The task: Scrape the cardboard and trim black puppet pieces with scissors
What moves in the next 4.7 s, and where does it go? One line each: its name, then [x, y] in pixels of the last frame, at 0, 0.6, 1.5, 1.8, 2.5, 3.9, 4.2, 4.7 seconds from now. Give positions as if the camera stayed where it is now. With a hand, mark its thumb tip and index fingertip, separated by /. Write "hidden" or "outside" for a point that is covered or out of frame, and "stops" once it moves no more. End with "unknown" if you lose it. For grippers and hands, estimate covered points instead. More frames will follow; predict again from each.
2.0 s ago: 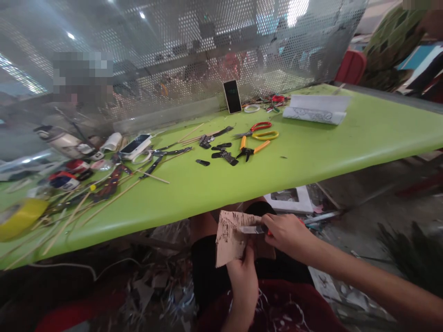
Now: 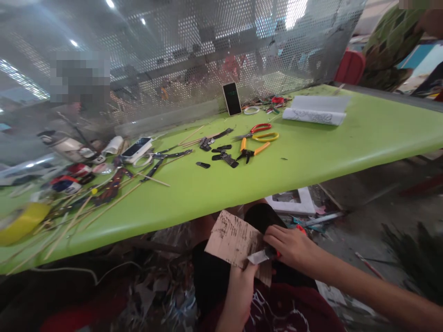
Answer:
brown cardboard piece: [237, 243] [240, 243] [247, 251] [252, 247] [221, 247] [260, 240] [269, 241] [276, 237]
red utility knife: [272, 251] [274, 249] [312, 225] [290, 242] hidden hidden [285, 301] [294, 261]
left hand: [260, 256]/[257, 243] [266, 259]/[267, 251] [267, 265]/[270, 263] [273, 265]/[272, 253] [240, 250]/[236, 245] [264, 273]/[247, 240] [266, 276]/[265, 269] [267, 273]/[272, 268]
right hand: [273, 245]/[267, 244] [273, 240]/[274, 246] [302, 226]/[308, 233] [286, 240]/[276, 239] unknown

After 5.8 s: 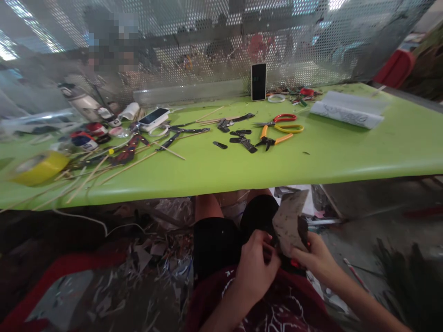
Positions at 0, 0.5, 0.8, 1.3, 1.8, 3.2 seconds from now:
brown cardboard piece: [289, 224] [284, 221] [289, 230] [296, 232] [299, 231] [278, 232]
red utility knife: [300, 245] [293, 262] [301, 239] [319, 274] [323, 276] [304, 251]
left hand: [274, 253]/[276, 242] [275, 245]/[273, 243] [274, 246]/[272, 252] [255, 234]/[253, 239] [189, 236]/[190, 235] [267, 251]/[264, 259]
right hand: [285, 247]/[288, 250] [277, 245]/[284, 250] [283, 248]/[290, 253] [315, 258]/[309, 248] [323, 253]/[314, 248] [288, 251]/[289, 243]

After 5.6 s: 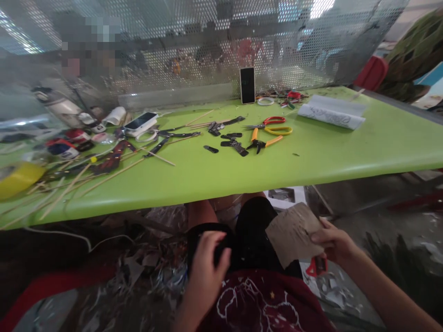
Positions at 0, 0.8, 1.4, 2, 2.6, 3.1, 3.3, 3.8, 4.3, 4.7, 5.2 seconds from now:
brown cardboard piece: [294, 234] [272, 237] [266, 226] [268, 241] [257, 244] [263, 241] [266, 244] [266, 249] [263, 247] stops
red utility knife: [316, 264] [289, 229] [282, 228] [283, 232] [287, 238] [277, 243] [279, 239] [280, 241] [274, 239] stops
left hand: [222, 248]/[223, 236] [266, 238]/[267, 218] [262, 233]/[255, 213] [265, 239]/[268, 221] [248, 236]/[255, 224] [258, 240]/[260, 227] [259, 241]/[266, 234] [260, 246]/[266, 242] [260, 242]/[264, 235] [256, 239]/[264, 247] [252, 235]/[262, 237]
right hand: [313, 237]/[311, 232] [267, 229]/[268, 236] [267, 224]/[273, 238] [267, 235]/[271, 241] [271, 232]/[277, 243] [256, 232]/[266, 244] [261, 238]/[271, 246] [262, 245]/[271, 251] [263, 241]/[267, 248] [262, 244]/[267, 251] [260, 245]/[265, 251]

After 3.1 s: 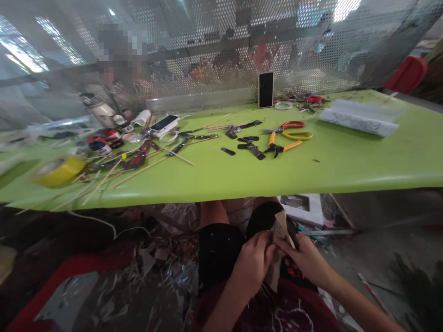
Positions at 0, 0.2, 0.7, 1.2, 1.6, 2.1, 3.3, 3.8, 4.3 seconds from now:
brown cardboard piece: [278, 247] [281, 251] [281, 256] [278, 254] [277, 257] [276, 254] [270, 237] [272, 240] [267, 233]
left hand: [272, 245]/[275, 233] [274, 247]/[281, 240] [275, 251]/[280, 249] [275, 248]/[279, 241] [271, 244]/[279, 253] [267, 239]/[277, 243] [264, 233]/[268, 229] [262, 233]/[266, 225] [265, 240]/[267, 228]
right hand: [271, 237]/[280, 251] [276, 244]/[286, 254] [276, 251]/[286, 258] [277, 247]/[282, 255] [276, 250]/[282, 258] [275, 251]/[280, 258] [266, 242]/[262, 245] [270, 242]/[268, 238] [268, 238]/[264, 242]

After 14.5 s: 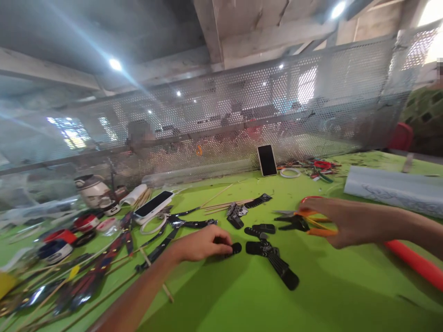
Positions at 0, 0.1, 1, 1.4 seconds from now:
orange-handled pliers: [307, 223] [304, 214] [303, 204] [303, 204]
small black puppet piece: [230, 250] [228, 248] [230, 264] [229, 256]
left hand: [234, 252]/[229, 253] [235, 244]/[228, 253] [235, 261]/[229, 258] [235, 247]/[228, 253]
right hand: [328, 229]/[299, 209] [325, 228]/[297, 204] [277, 228]/[274, 231] [300, 195]/[301, 200]

